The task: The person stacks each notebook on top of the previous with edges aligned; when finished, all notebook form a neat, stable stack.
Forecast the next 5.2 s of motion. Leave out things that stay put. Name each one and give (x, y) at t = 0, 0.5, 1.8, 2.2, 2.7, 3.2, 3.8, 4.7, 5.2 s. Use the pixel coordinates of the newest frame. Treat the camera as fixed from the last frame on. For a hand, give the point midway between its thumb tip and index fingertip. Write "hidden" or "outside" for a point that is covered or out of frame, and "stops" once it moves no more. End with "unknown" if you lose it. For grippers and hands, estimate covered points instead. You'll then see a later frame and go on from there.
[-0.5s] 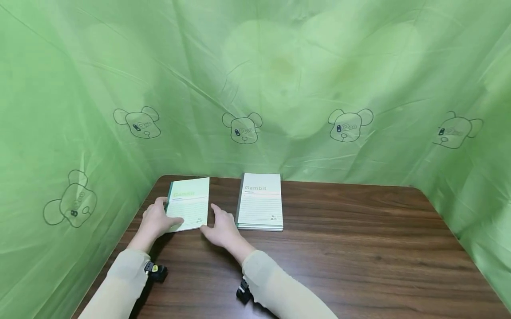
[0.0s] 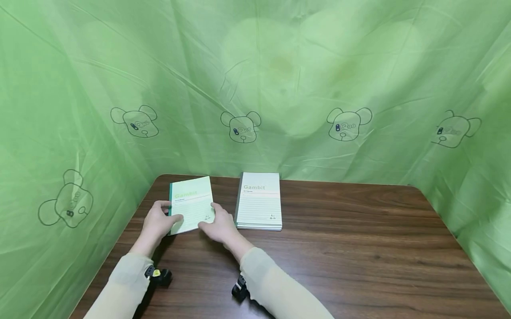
light green notebook with teal spine: (192, 205) (192, 204) (216, 187) (228, 185) (244, 180) (257, 187) (259, 193) stops
left hand: (170, 211) (166, 210) (191, 192) (204, 190) (218, 186) (234, 191) (236, 196) (236, 200) (237, 201)
right hand: (203, 213) (206, 213) (235, 196) (247, 195) (265, 193) (278, 202) (278, 206) (277, 210) (278, 211)

